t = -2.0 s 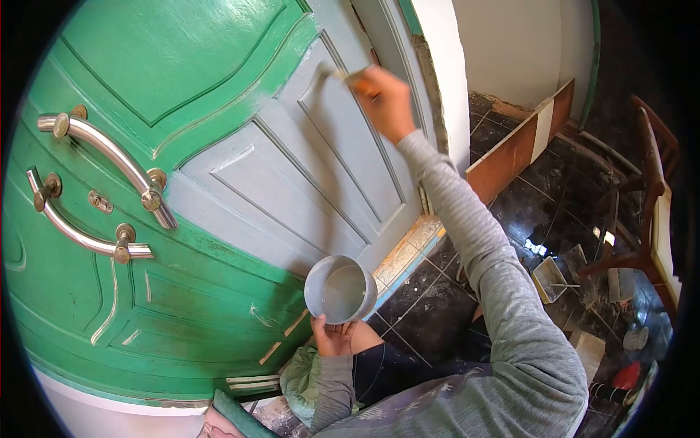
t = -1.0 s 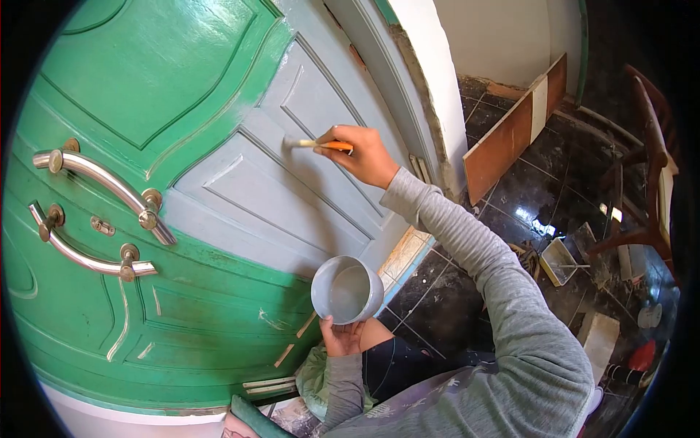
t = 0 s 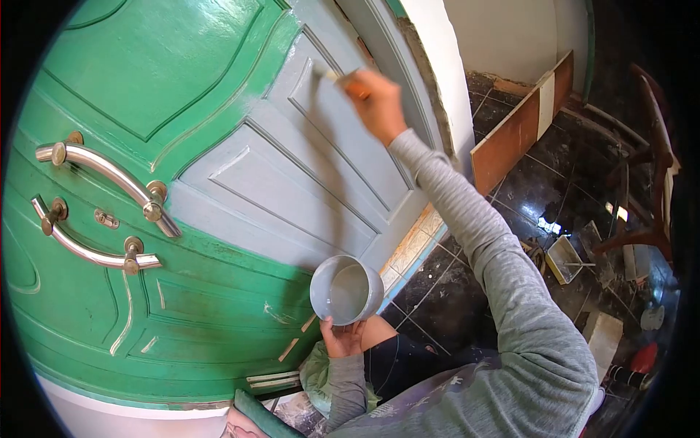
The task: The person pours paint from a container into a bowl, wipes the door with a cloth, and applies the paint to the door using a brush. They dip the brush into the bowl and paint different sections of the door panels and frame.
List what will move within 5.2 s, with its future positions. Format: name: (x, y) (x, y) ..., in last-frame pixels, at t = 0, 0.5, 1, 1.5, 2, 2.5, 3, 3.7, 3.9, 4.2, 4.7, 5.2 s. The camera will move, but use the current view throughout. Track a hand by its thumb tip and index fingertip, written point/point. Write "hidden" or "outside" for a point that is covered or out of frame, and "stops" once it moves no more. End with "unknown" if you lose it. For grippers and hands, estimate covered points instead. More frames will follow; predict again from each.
gray plastic paint bowl: (346, 290) (350, 288) (354, 285) (355, 286) (372, 277) (397, 272) (394, 271) (393, 269) (397, 269) stops
orange-handled paintbrush: (341, 81) (311, 129) (306, 97) (326, 76) (395, 237) (410, 263) (413, 255) (449, 233) (437, 247) (427, 275) (460, 246) (461, 248)
left hand: (328, 318)/(334, 304) (330, 316)/(336, 302) (334, 311)/(338, 299) (336, 312)/(340, 299) (354, 304)/(350, 292) (375, 298)/(367, 284) (374, 298)/(365, 284) (373, 296)/(366, 283) (378, 294)/(368, 281) (385, 298)/(375, 284) (382, 299)/(374, 287) (379, 300)/(372, 288)
right hand: (344, 89)/(348, 85) (321, 136)/(320, 133) (313, 102)/(315, 95) (321, 82)/(328, 81) (401, 241)/(401, 229) (420, 265)/(409, 258) (419, 257)/(415, 246) (457, 226)/(463, 225) (443, 245)/(448, 237) (432, 279)/(432, 267) (475, 235)/(476, 236) (470, 240)/(474, 240)

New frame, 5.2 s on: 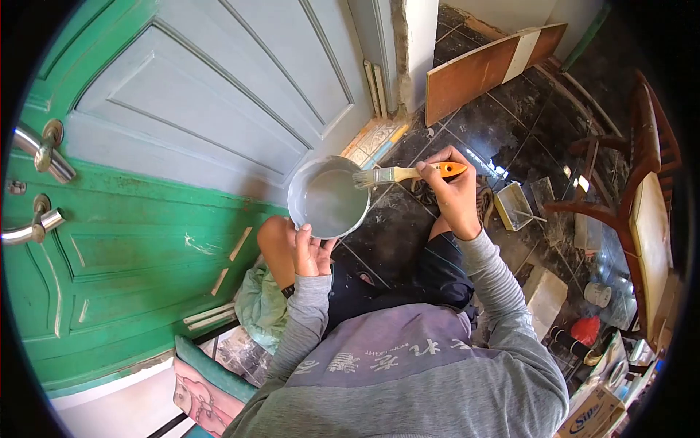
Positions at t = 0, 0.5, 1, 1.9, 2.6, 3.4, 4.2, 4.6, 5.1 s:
gray plastic paint bowl: (329, 197) (304, 194) (289, 206) (284, 206) (282, 206) (282, 205) (281, 208) (279, 214) (254, 228)
orange-handled paintbrush: (409, 173) (364, 94) (342, 56) (326, 45) (286, 75) (317, 41) (330, 25) (388, 71) (497, 128)
left hand: (306, 228)/(299, 212) (278, 222)/(282, 209) (267, 232)/(271, 217) (262, 234)/(268, 218) (263, 235)/(263, 218) (260, 231)/(265, 214) (259, 235)/(264, 218) (257, 245)/(261, 227) (231, 260)/(227, 238)
right hand: (422, 166)/(427, 166) (378, 95)/(380, 99) (346, 62)/(350, 59) (334, 50)/(340, 48) (298, 81)/(297, 75) (317, 49)/(322, 44) (332, 31)/(336, 29) (404, 75)/(405, 80) (521, 131)/(514, 141)

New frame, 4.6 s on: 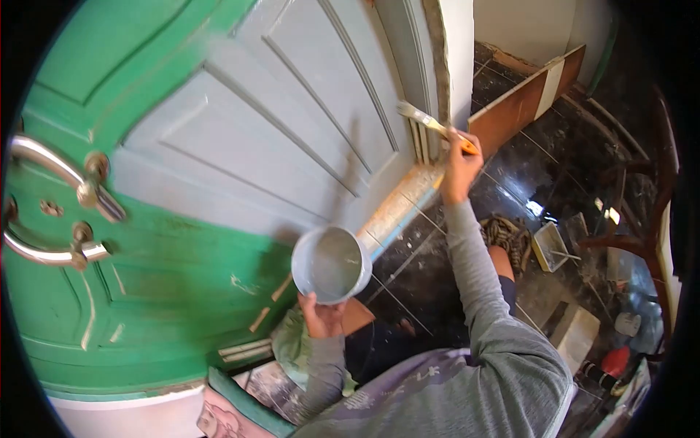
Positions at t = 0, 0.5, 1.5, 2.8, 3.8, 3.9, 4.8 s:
gray plastic paint bowl: (331, 265) (308, 278) hidden hidden hidden hidden hidden
orange-handled paintbrush: (436, 127) (538, 181) hidden hidden hidden hidden hidden
left hand: (309, 294)/(312, 276) (285, 308)/(279, 286) unknown
right hand: (452, 131)/(453, 135) (560, 184)/(553, 193) unknown

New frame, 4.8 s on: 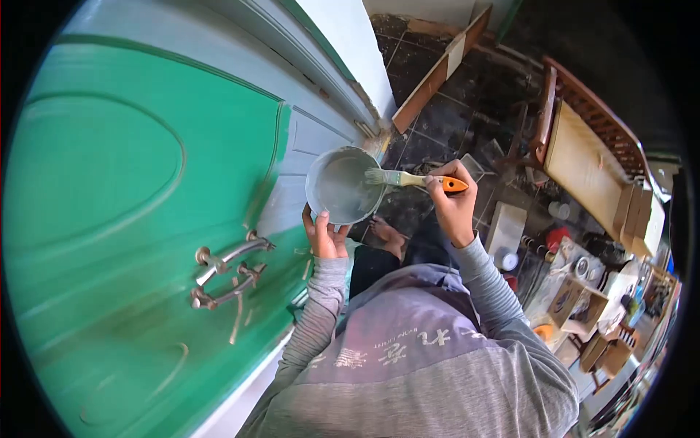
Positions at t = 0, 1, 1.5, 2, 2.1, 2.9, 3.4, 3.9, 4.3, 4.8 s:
gray plastic paint bowl: (345, 186) (323, 173) (318, 203) stops
orange-handled paintbrush: (417, 181) (368, 118) (344, 112) (351, 121) (340, 108) (344, 126) (343, 124) (350, 130) (336, 126) (336, 127)
left hand: (325, 214)/(312, 200) (306, 188)/(306, 181) (301, 218)/(304, 207) (303, 222)/(305, 211) (304, 222)/(307, 212) (307, 221)/(310, 211) (307, 220)/(310, 211) stops
right hand: (431, 179)/(434, 179) (381, 119)/(380, 121) (345, 114)/(349, 114) (354, 122)/(355, 122) (339, 109)/(343, 108) (348, 125)/(349, 126) (348, 124)/(349, 125) (354, 129)/(356, 130) (341, 127)/(343, 128) (341, 129)/(342, 131)

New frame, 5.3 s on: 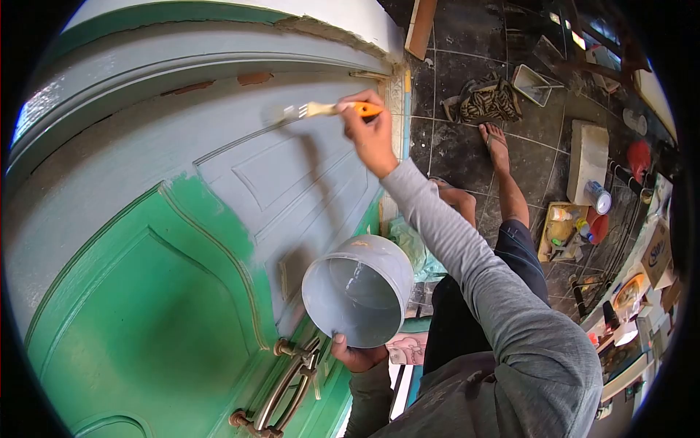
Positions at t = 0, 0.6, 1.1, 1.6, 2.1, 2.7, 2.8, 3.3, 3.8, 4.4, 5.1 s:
gray plastic paint bowl: (358, 291) (354, 326) (349, 351) (348, 373) (432, 434) outside outside outside outside outside outside
orange-handled paintbrush: (328, 109) (289, 114) (256, 137) (328, 148) outside hidden hidden hidden hidden hidden hidden
left hand: (338, 337)/(338, 301) (334, 368)/(332, 330) (328, 394)/(325, 358) (328, 405)/(317, 372) outside/(376, 413) outside/(471, 431) outside/(469, 432) outside outside outside outside/(242, 416)
right hand: (340, 110)/(344, 110) (301, 113)/(305, 109) (264, 131)/(275, 134) (355, 132)/(366, 142) unknown

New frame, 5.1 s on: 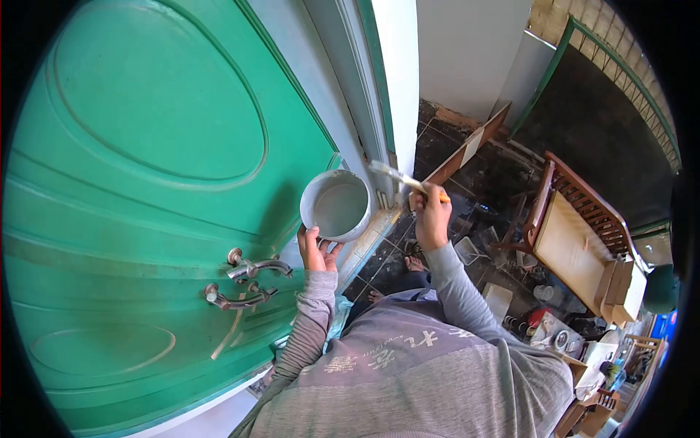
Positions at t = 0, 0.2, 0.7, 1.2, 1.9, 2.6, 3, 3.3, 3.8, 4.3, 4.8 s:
gray plastic paint bowl: (336, 206) (328, 205) (309, 226) (303, 232) (305, 235) (308, 236) (308, 238) (306, 242) (302, 244) (309, 239) (315, 236)
orange-handled paintbrush: (409, 182) (377, 132) (354, 120) (354, 131) (357, 110) (375, 161) (367, 171) (363, 152) (372, 156) (379, 166) (394, 151)
left hand: (314, 229)/(309, 221) (304, 231)/(302, 223) (285, 250)/(286, 239) (278, 254)/(283, 243) (281, 255)/(284, 245) (288, 251)/(286, 243) (289, 253)/(287, 244) (287, 256)/(284, 247) (283, 257)/(281, 248) (291, 252)/(286, 243) (299, 248)/(294, 240)
right hand: (427, 184)/(425, 188) (391, 136)/(390, 139) (356, 118)/(360, 120) (356, 129)/(362, 133) (370, 114)/(370, 116) (376, 157)/(377, 160) (372, 169)/(373, 172) (372, 156)/(373, 157) (378, 157)/(378, 159) (382, 165)/(383, 167) (404, 152)/(403, 155)

